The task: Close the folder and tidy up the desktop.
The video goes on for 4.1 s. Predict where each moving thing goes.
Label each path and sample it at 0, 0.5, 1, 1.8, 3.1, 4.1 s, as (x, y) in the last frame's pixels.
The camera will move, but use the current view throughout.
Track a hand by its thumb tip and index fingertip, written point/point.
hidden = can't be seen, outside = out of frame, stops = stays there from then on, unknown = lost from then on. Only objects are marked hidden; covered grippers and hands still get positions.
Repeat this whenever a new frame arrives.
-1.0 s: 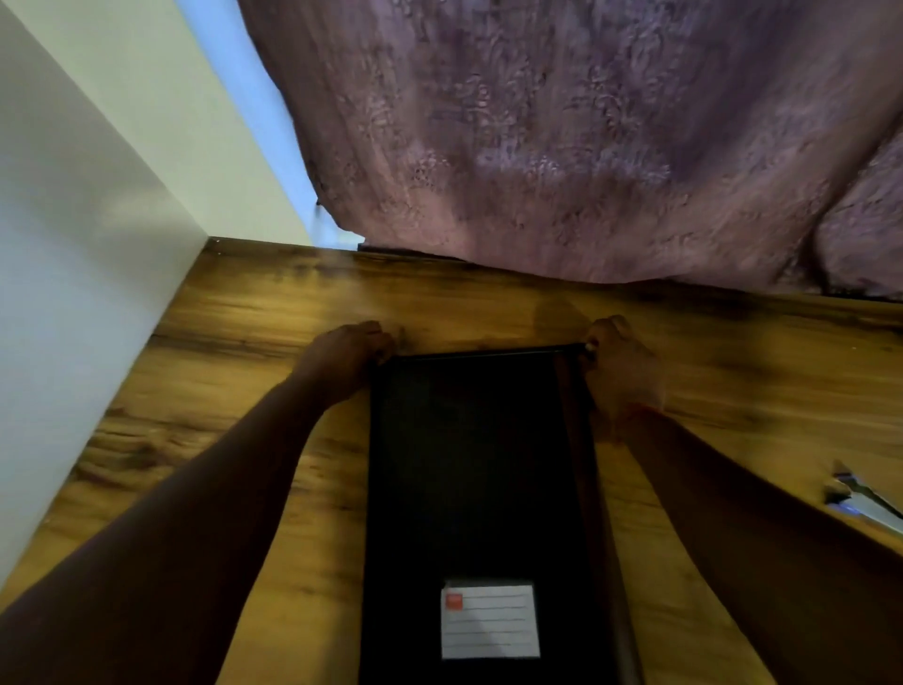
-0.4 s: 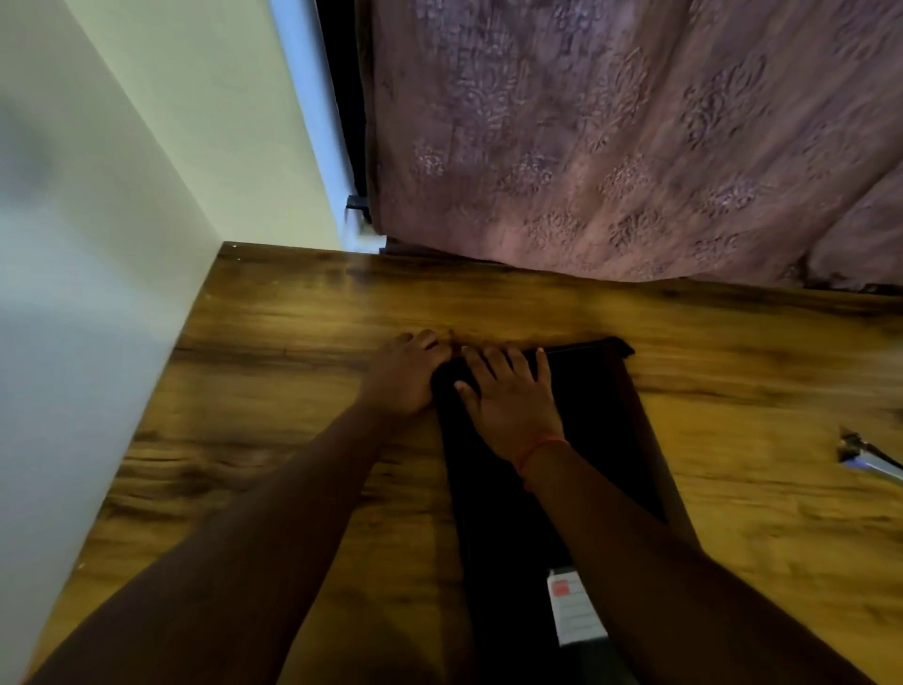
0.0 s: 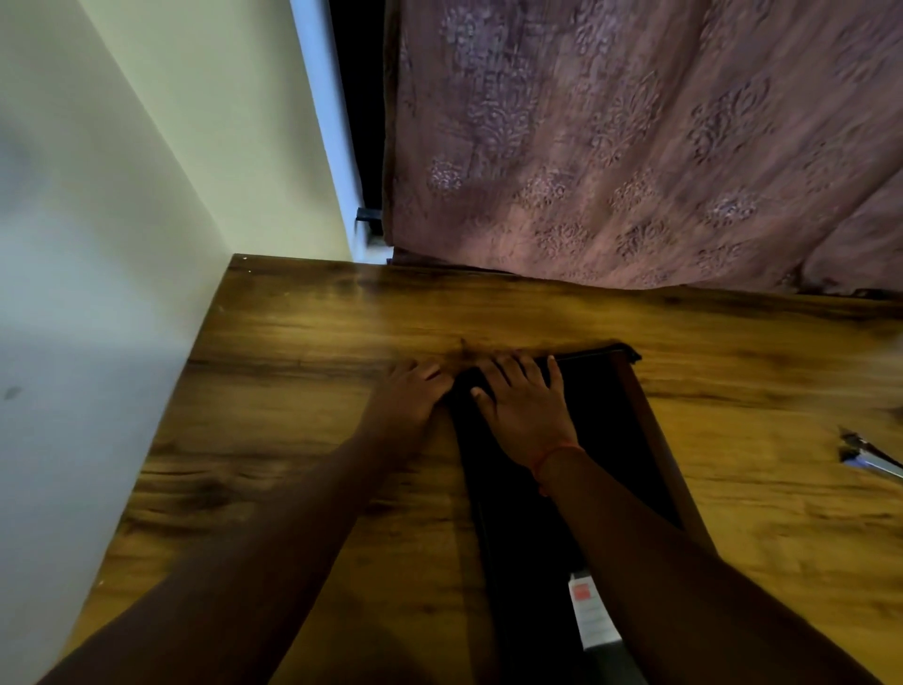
black zip folder with white label: (576, 506) (576, 509) (580, 514) (604, 531) (632, 577) (644, 611)
left hand: (438, 403)/(443, 395) (442, 452)/(446, 439) (462, 572)/(477, 560) (497, 677)/(496, 637) outside outside
right hand: (479, 388)/(485, 362) (480, 389)/(484, 361) (479, 389)/(483, 359) (517, 580)/(509, 516) outside outside

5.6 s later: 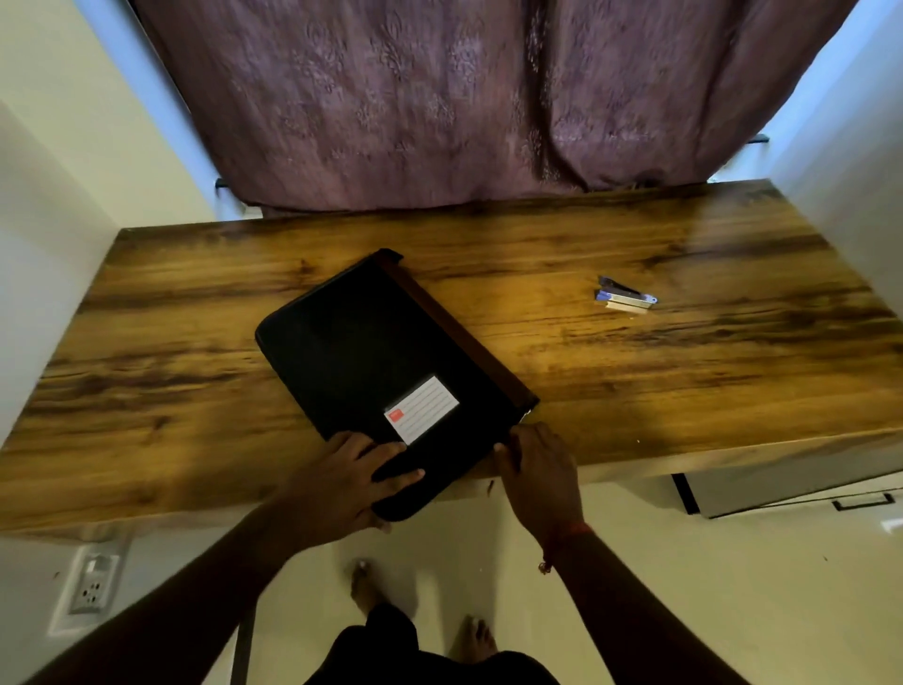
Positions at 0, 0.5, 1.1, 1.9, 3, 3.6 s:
black zip folder with white label: (391, 376) (387, 360) (389, 345) (449, 335) (449, 340) (451, 330)
silver and blue stapler: (625, 295) (625, 295) (625, 295) (625, 295) (625, 295) (549, 299)
left hand: (386, 526)/(412, 467) (457, 395)/(468, 370) (367, 292)/(350, 283) (396, 328)/(356, 340) (396, 325)/(363, 313) (403, 322)/(365, 323)
right hand: (502, 445)/(510, 440) (502, 366)/(523, 334) (465, 383)/(474, 344) (480, 291)/(479, 265) (524, 294)/(526, 262) (546, 281)/(550, 278)

